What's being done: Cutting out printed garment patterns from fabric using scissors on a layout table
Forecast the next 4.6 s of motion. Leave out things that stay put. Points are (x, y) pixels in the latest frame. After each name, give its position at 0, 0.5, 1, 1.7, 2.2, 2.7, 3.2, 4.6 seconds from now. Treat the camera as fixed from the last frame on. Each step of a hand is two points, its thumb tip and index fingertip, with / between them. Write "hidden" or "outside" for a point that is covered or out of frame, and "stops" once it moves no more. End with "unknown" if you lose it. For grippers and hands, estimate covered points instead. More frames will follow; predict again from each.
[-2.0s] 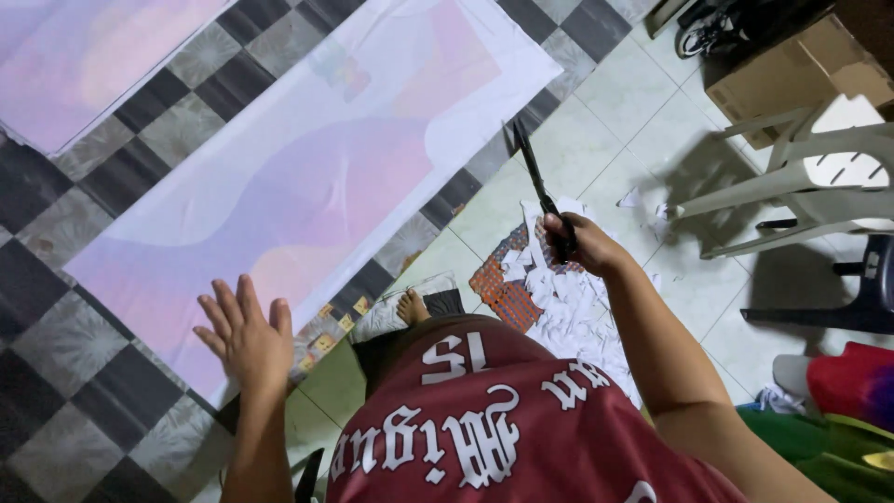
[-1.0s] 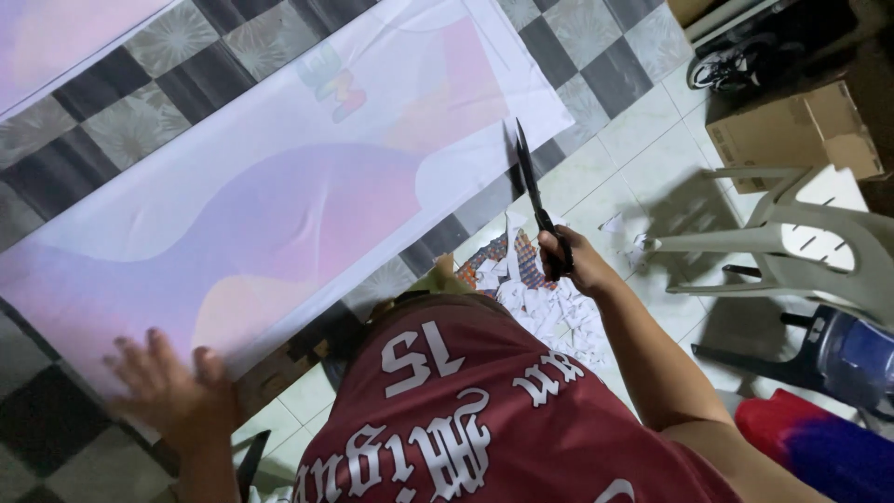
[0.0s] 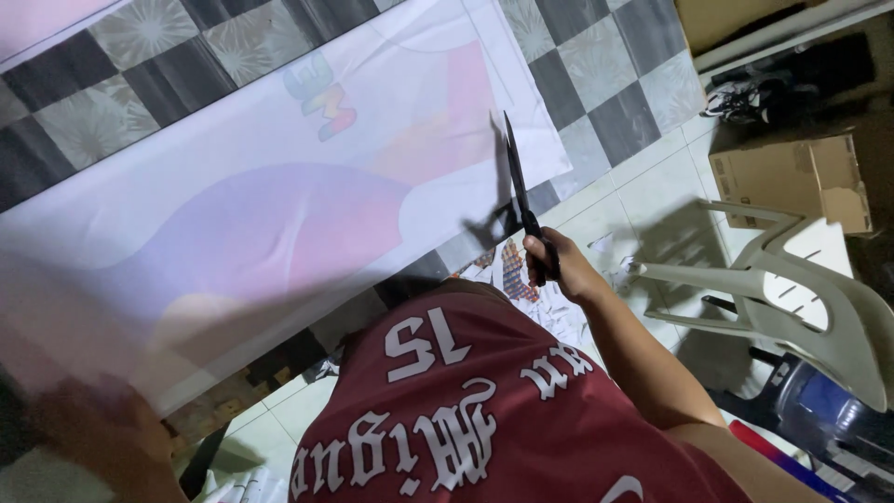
black tailor scissors: (524, 210) (516, 191) (514, 165) (511, 161) (507, 158) (508, 159) (502, 132) (493, 90)
left hand: (108, 379)/(71, 386) (115, 390)/(53, 383) (109, 395)/(48, 384) (122, 389)/(48, 381) (121, 396)/(50, 381) (127, 394)/(51, 377) (123, 388)/(43, 385) (121, 385)/(47, 379)
right hand: (526, 237)/(533, 251) (512, 225)/(528, 233) (509, 189)/(521, 203) (511, 189)/(517, 202) (499, 189)/(514, 200) (505, 187)/(518, 201) (498, 157)/(513, 177) (492, 116)/(506, 144)

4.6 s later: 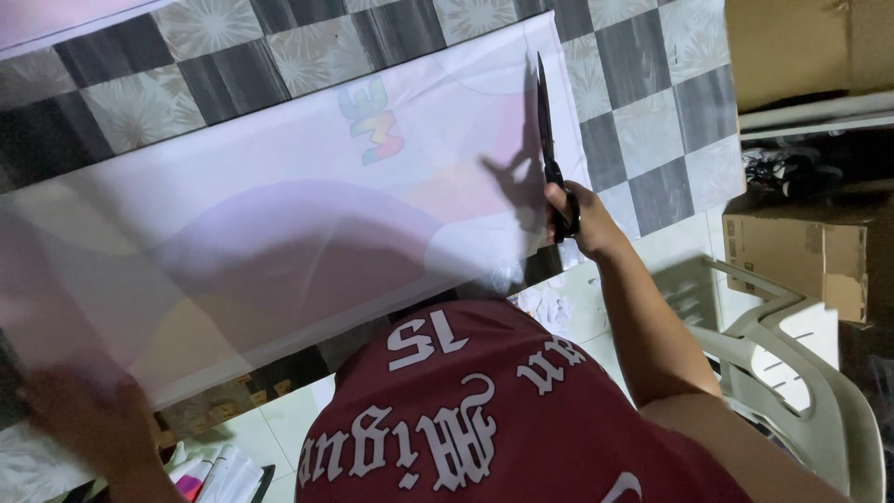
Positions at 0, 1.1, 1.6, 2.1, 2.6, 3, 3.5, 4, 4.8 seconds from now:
black tailor scissors: (550, 159) (598, 99) (599, 303) (675, 387) (689, 207) (654, 157) (632, 95) (646, 90) (637, 75)
long white fabric strip: (568, 119) (568, 119) (597, 248) hidden hidden hidden hidden hidden hidden
left hand: (124, 382)/(51, 368) (139, 399)/(61, 388) (138, 401)/(70, 396) (248, 373)/(187, 369) (547, 276)/(538, 249) (555, 283)/(548, 255) (558, 263)/(525, 261) (560, 253)/(534, 253) (557, 251)/(532, 250)
right hand: (544, 186)/(551, 211) (571, 166)/(594, 154) (593, 337)/(607, 329) (650, 404)/(653, 417) (720, 250)/(710, 235) (690, 179)/(684, 180) (671, 101)/(667, 92) (682, 89)/(678, 79) (664, 75)/(662, 67)

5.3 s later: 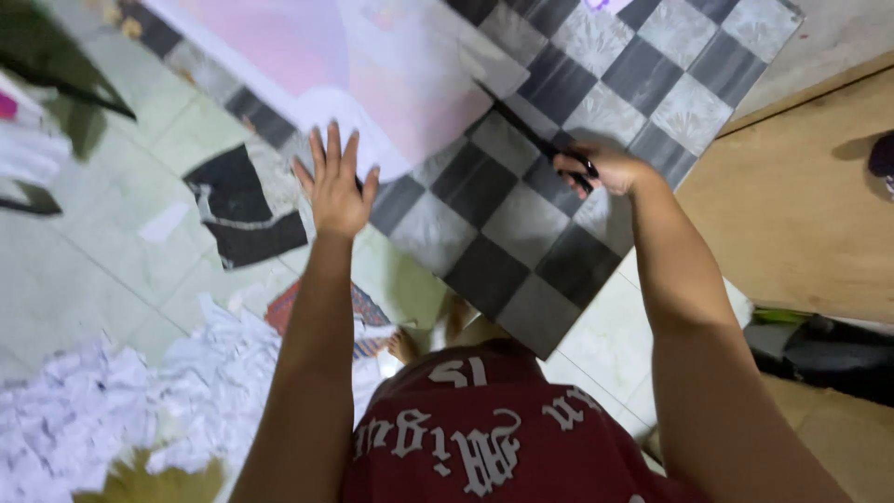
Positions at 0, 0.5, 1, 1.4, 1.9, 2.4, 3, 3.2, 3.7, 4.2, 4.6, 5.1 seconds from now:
black tailor scissors: (542, 144) (538, 141) (540, 136) (541, 140) (544, 136) (544, 140) (530, 140) (518, 133) (508, 134) (508, 136) (499, 124) (488, 125)
left hand: (377, 173)/(355, 137) (398, 182)/(354, 171) (418, 186)/(387, 169) stops
right hand: (547, 164)/(559, 169) (549, 163)/(556, 171) (555, 154)/(559, 169) (555, 151)/(557, 169) (556, 154)/(563, 165) (552, 159)/(562, 168) (538, 153)/(542, 172) (524, 147)/(527, 168) (509, 149)/(514, 171) (508, 152)/(516, 171) (500, 132)/(502, 159) (486, 137)/(489, 161)

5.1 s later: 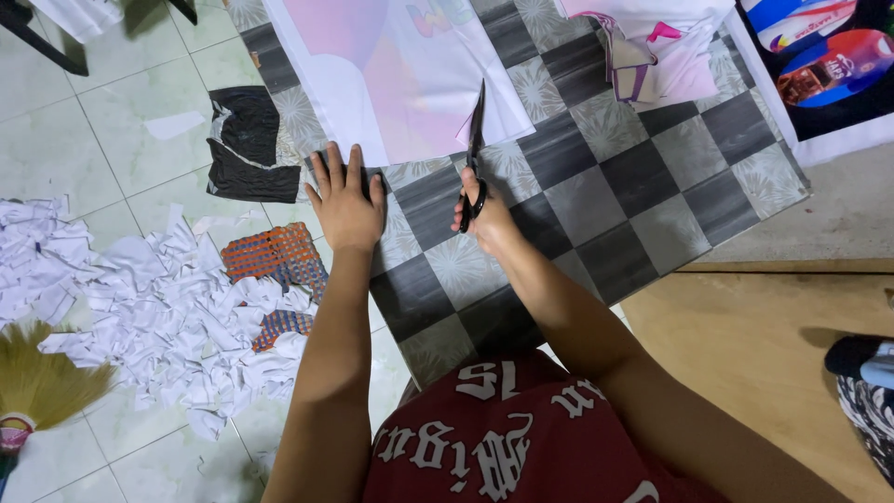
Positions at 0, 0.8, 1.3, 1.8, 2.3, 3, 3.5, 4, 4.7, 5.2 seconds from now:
black tailor scissors: (472, 156) (469, 138) (462, 137) (464, 125) (463, 118) (459, 116) (453, 116) (459, 106) (462, 108) (563, 162)
left hand: (378, 177)/(356, 147) (377, 176)/(356, 146) (378, 175)/(356, 146) (377, 174)/(356, 144) (378, 174)/(356, 144) (378, 174)/(357, 142) (378, 173)/(357, 142) (379, 173)/(357, 142) (379, 173)/(357, 140) (398, 173)/(380, 132)
right hand: (464, 166)/(461, 191) (461, 143)/(456, 171) (452, 144)/(446, 169) (455, 130)/(446, 157) (453, 120)/(443, 148) (444, 113)/(431, 139) (436, 113)/(426, 138) (446, 97)/(434, 127) (447, 102)/(439, 130) (540, 184)/(538, 198)

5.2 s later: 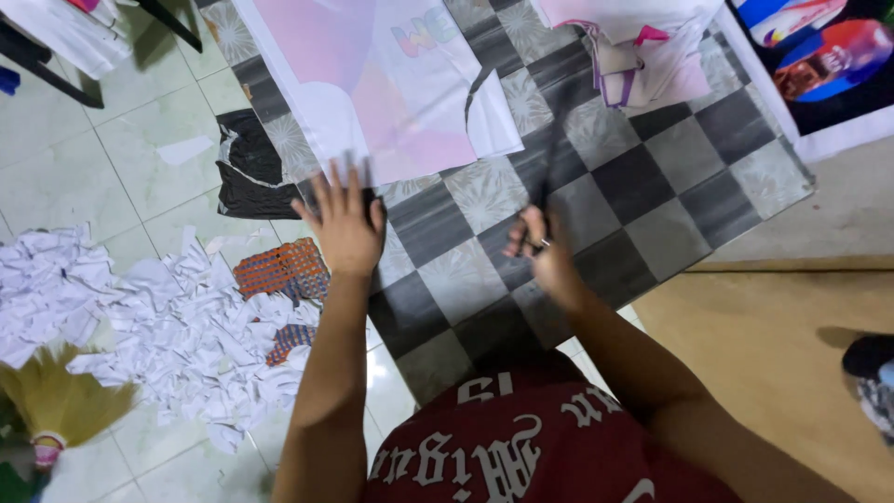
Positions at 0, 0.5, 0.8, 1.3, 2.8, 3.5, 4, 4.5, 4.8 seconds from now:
black tailor scissors: (546, 182) (644, 176) (608, 180) (405, 113) (587, 335) (557, 332) (554, 334) (539, 315) (538, 311)
pastel printed fabric panel: (363, 81) (363, 81) (363, 81) (363, 57) (513, 207) (504, 225) stops
small curved white fabric scrap: (492, 122) (496, 155) (259, 327) hidden hidden hidden hidden hidden hidden
left hand: (383, 201)/(361, 164) (528, 195)/(533, 177) (292, 359)/(261, 353) (393, 268)/(355, 249) (496, 302)/(497, 290) stops
right hand: (524, 205)/(524, 217) (634, 222)/(621, 231) (596, 202)/(602, 195) (442, 153)/(450, 118) (612, 359)/(614, 372) (569, 353)/(568, 360) (564, 354)/(567, 361) (549, 333)/(550, 342) (543, 333)/(550, 341)

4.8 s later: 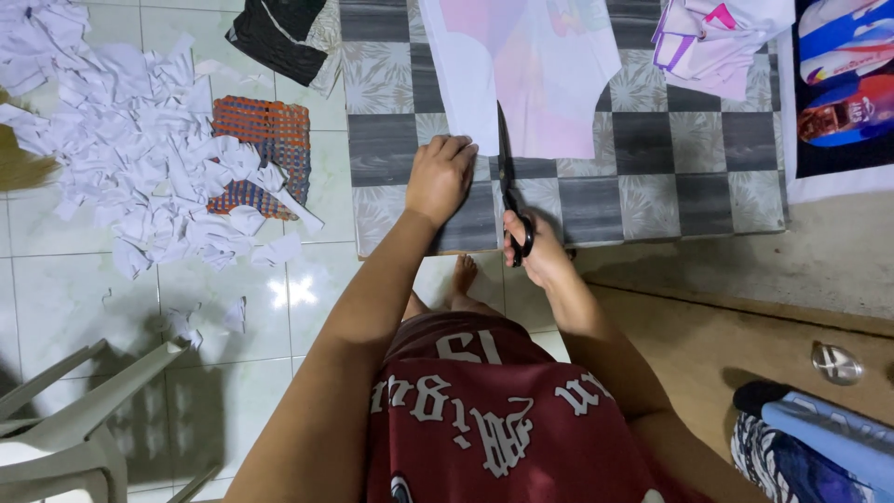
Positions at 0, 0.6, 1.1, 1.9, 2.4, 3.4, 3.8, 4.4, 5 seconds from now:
black tailor scissors: (508, 189) (510, 161) (513, 141) (524, 108) (535, 101) (541, 62) (542, 55) (531, 31) (520, 24)
left hand: (471, 158)/(476, 151) (471, 160)/(476, 151) (472, 160)/(477, 149) (475, 157)/(481, 145) (480, 153)/(483, 142) (487, 142)/(482, 136) (488, 138)/(480, 135) (483, 136)/(476, 133) (480, 128)/(473, 130)
right hand: (505, 208)/(506, 227) (508, 176)/(506, 199) (514, 153)/(509, 179) (531, 117)/(526, 149) (545, 116)/(547, 141) (565, 78)/(574, 92) (570, 72)/(582, 78) (565, 47)/(568, 46) (569, 32)/(565, 26)

